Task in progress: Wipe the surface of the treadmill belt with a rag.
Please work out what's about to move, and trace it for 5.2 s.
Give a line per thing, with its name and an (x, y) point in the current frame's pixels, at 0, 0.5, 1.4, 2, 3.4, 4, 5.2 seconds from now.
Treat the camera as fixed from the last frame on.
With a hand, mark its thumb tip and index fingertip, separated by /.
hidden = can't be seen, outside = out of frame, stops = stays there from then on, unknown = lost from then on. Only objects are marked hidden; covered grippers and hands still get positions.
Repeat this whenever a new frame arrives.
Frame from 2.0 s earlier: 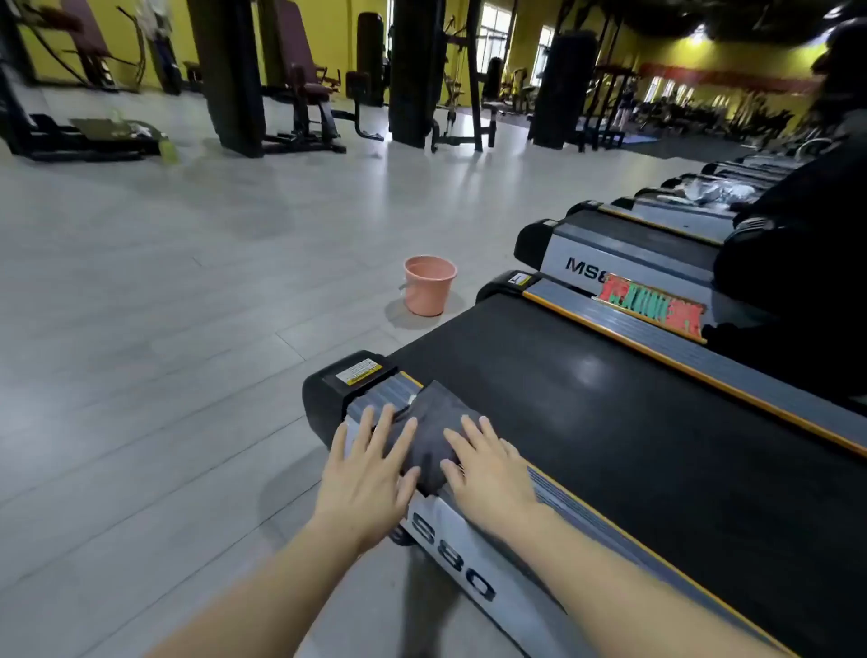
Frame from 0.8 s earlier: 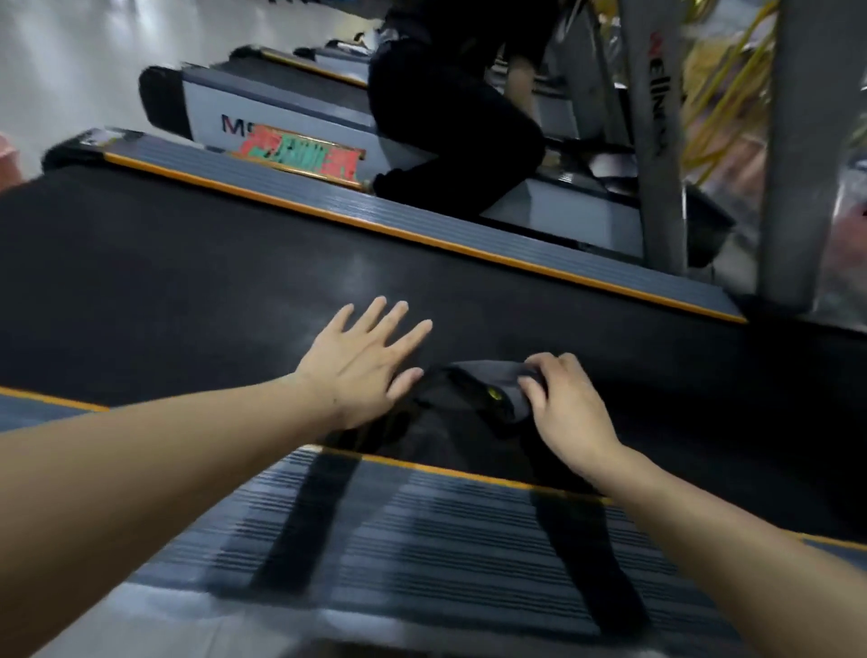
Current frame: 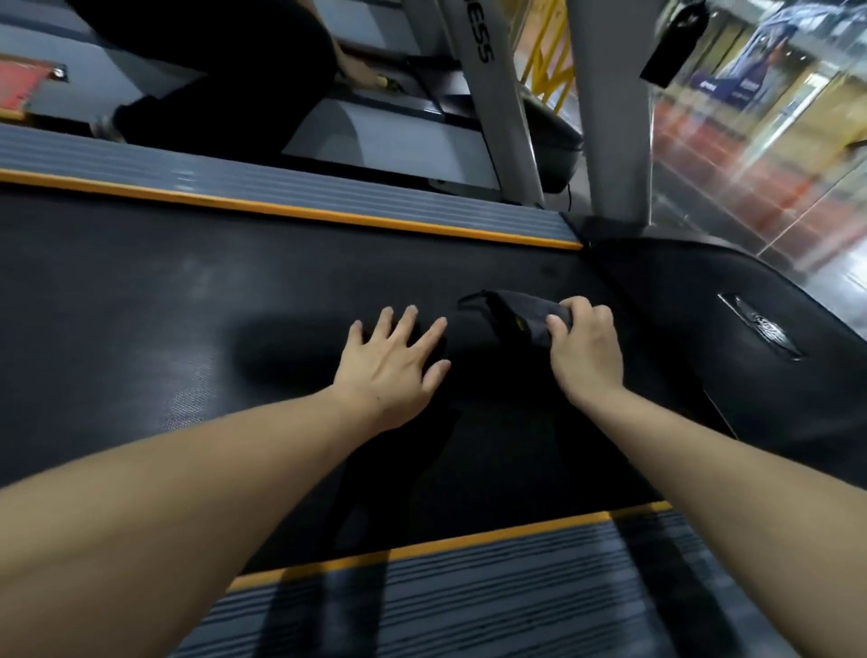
dark gray rag: (526, 317) (529, 324) (555, 339) (570, 306) (560, 259) (564, 261) (582, 270)
left hand: (445, 358)/(441, 312) (421, 360)/(410, 308) (515, 377)/(509, 339) (513, 326)/(510, 300) (485, 289)/(478, 268) stops
right hand: (554, 315)/(562, 313) (566, 316)/(572, 316) (555, 341)/(559, 321) (563, 310)/(568, 293) (547, 255)/(549, 257) (560, 265)/(564, 259) (588, 279)/(587, 263)

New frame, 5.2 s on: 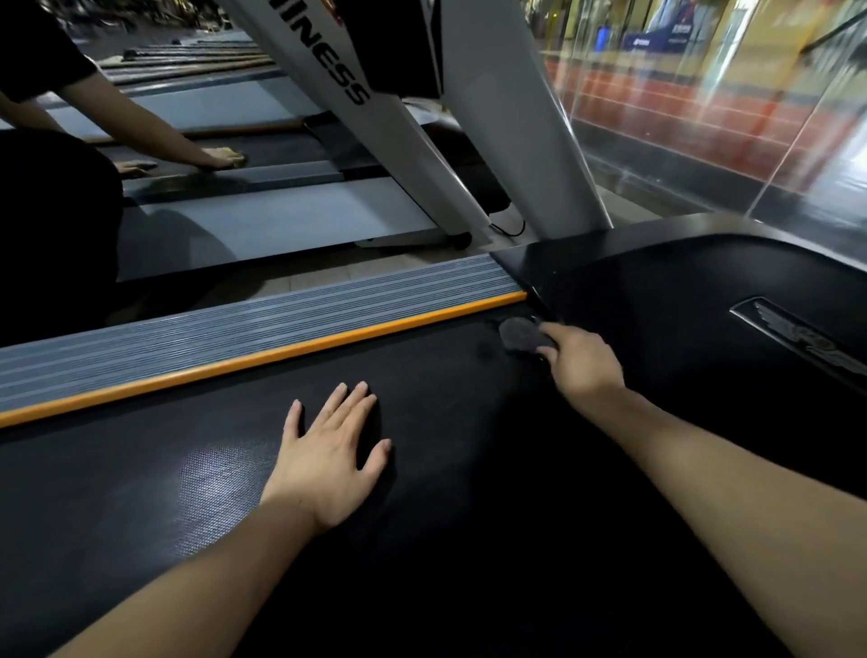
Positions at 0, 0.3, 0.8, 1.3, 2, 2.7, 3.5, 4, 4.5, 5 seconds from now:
dark gray rag: (531, 336) (440, 379) (497, 367) (451, 382) (447, 393) (540, 373) (498, 400) (550, 391) (572, 392) (593, 405)
left hand: (385, 437)/(372, 389) (385, 437)/(371, 389) (385, 437)/(371, 391) (385, 436)/(371, 390) (386, 436)/(371, 391) (393, 441)/(372, 390) (397, 444)/(373, 390) (398, 446)/(375, 395) (396, 477)/(395, 437) (402, 523)/(391, 469)
right hand: (542, 348)/(536, 325) (438, 406)/(435, 379) (500, 372)/(512, 360) (440, 395)/(442, 375) (441, 415)/(440, 392) (547, 370)/(546, 351) (498, 407)/(504, 385) (549, 401)/(555, 377) (581, 401)/(587, 378) (595, 412)/(601, 393)

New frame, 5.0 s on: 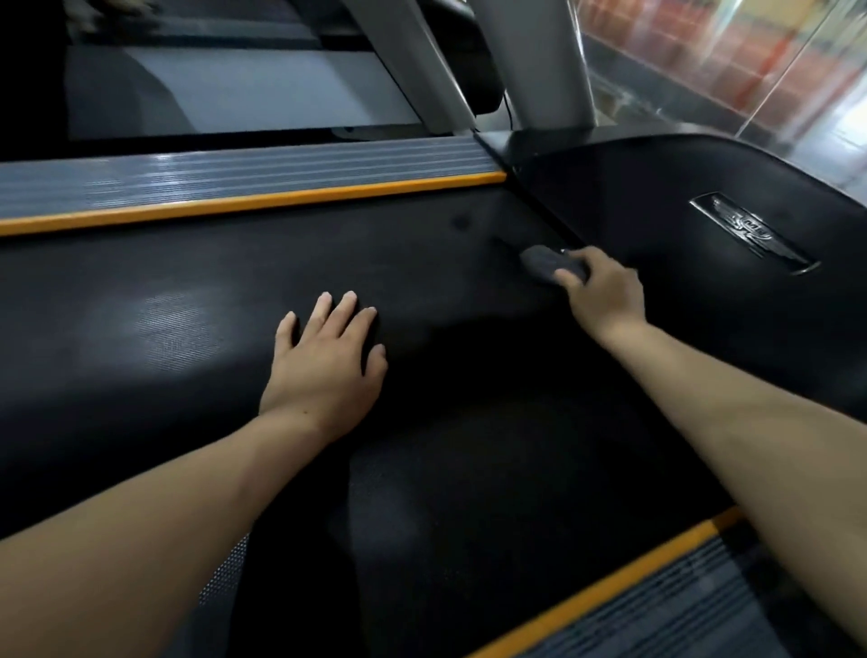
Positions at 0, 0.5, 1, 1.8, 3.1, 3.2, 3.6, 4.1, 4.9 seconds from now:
dark gray rag: (555, 266) (540, 272) (489, 305) (562, 290) (501, 347) (477, 365) (545, 342) (606, 343) (519, 408)
left hand: (377, 342)/(368, 304) (378, 342)/(366, 303) (377, 341)/(368, 302) (379, 342)/(368, 304) (388, 426)/(376, 372) stops
right hand: (557, 270)/(564, 257) (542, 276)/(547, 258) (500, 313)/(500, 284) (571, 300)/(584, 287) (509, 363)/(513, 328) (482, 378)/(480, 339) (545, 359)/(556, 325) (608, 355)/(619, 325) (528, 420)/(531, 382)

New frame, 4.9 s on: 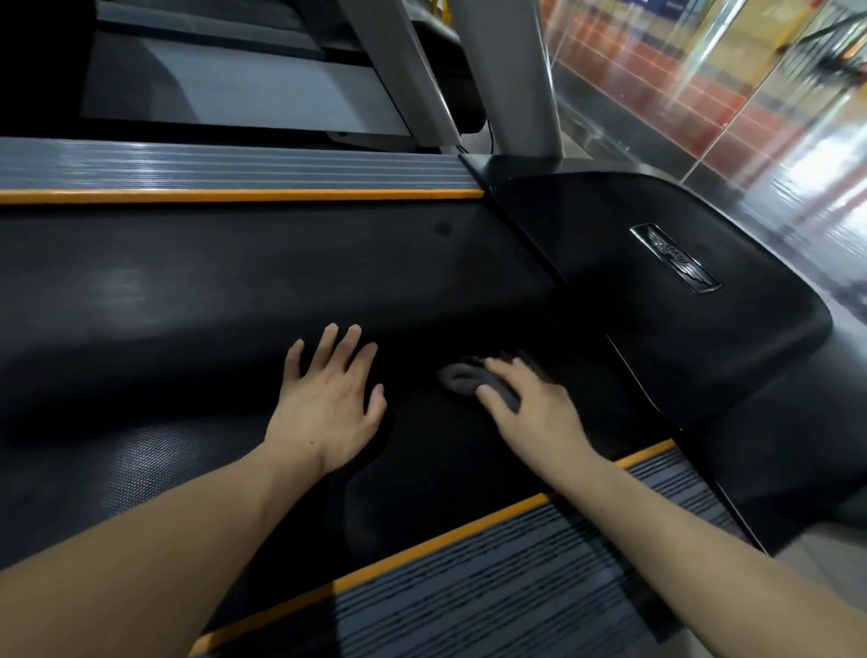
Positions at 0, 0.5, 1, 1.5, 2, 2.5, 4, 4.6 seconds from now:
dark gray rag: (481, 379) (548, 354) (504, 371) (572, 393) (485, 412) (512, 395) (335, 484) (260, 500)
left hand: (379, 382)/(371, 340) (404, 436)/(383, 366) (403, 456)/(384, 368) (399, 462)/(385, 370) (397, 464)/(381, 376) (384, 491)/(372, 389) (251, 494)/(260, 433) (130, 549)/(149, 477)
right hand: (488, 387)/(492, 360) (552, 364)/(553, 343) (521, 381)/(519, 357) (591, 408)/(587, 378) (502, 430)/(507, 400) (517, 405)/(527, 384) (356, 493)/(367, 448) (279, 507)/(300, 461)

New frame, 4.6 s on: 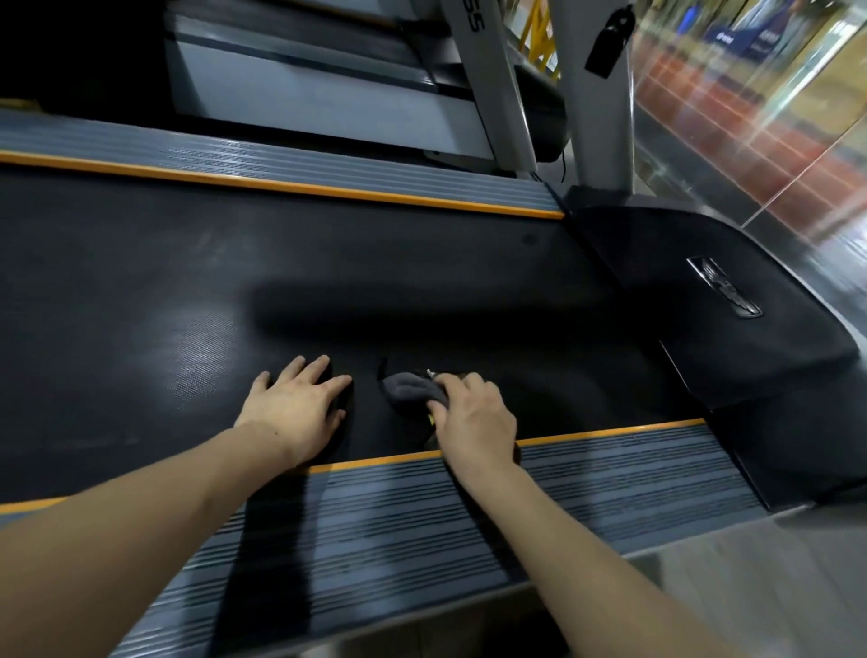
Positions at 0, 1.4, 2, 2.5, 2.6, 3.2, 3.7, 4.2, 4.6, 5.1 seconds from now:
dark gray rag: (417, 392) (396, 213) (413, 215) (436, 216) (413, 213) (453, 217) (421, 220) (341, 224) (436, 229) (463, 235)
left hand: (345, 404)/(349, 368) (312, 236)/(296, 215) (316, 241)/(297, 215) (314, 242)/(311, 223) (315, 243)/(313, 224) (315, 241)/(314, 225) stops
right hand: (431, 397)/(442, 374) (400, 211)/(404, 205) (420, 214)/(422, 213) (447, 217)/(447, 215) (420, 213)/(421, 212) (463, 218)/(463, 217) (433, 220)/(430, 208) (352, 226)/(349, 217) (443, 229)/(446, 224) (473, 238)/(475, 232)

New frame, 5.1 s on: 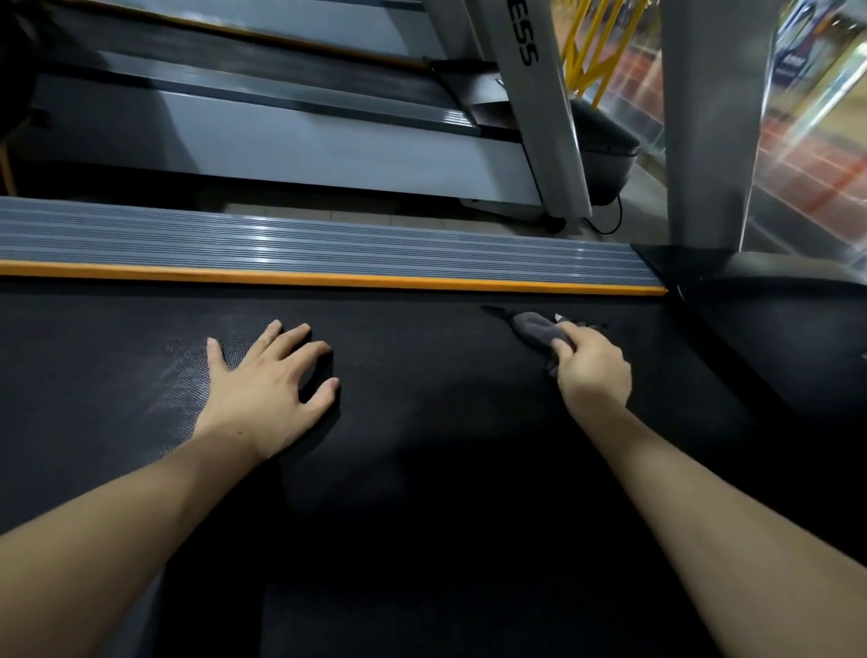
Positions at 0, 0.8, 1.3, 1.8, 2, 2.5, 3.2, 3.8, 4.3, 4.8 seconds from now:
dark gray rag: (542, 334) (520, 341) (408, 359) (531, 345) (424, 363) (542, 353) (524, 362) (559, 369) (540, 387) (410, 429)
left hand: (334, 373)/(326, 345) (333, 374)/(319, 353) (329, 374)/(318, 348) (331, 372)/(323, 348) (330, 373)/(322, 349) (330, 370)/(322, 349) (322, 375)/(320, 346) (337, 375)/(323, 350) (317, 391)/(321, 366) (354, 533)/(333, 447)
right hand: (558, 340)/(559, 329) (532, 338)/(540, 328) (391, 378)/(383, 347) (534, 356)/(533, 340) (419, 373)/(414, 355) (539, 360)/(531, 350) (523, 383)/(516, 371) (556, 388)/(552, 373) (559, 407)/(546, 386) (426, 444)/(405, 417)

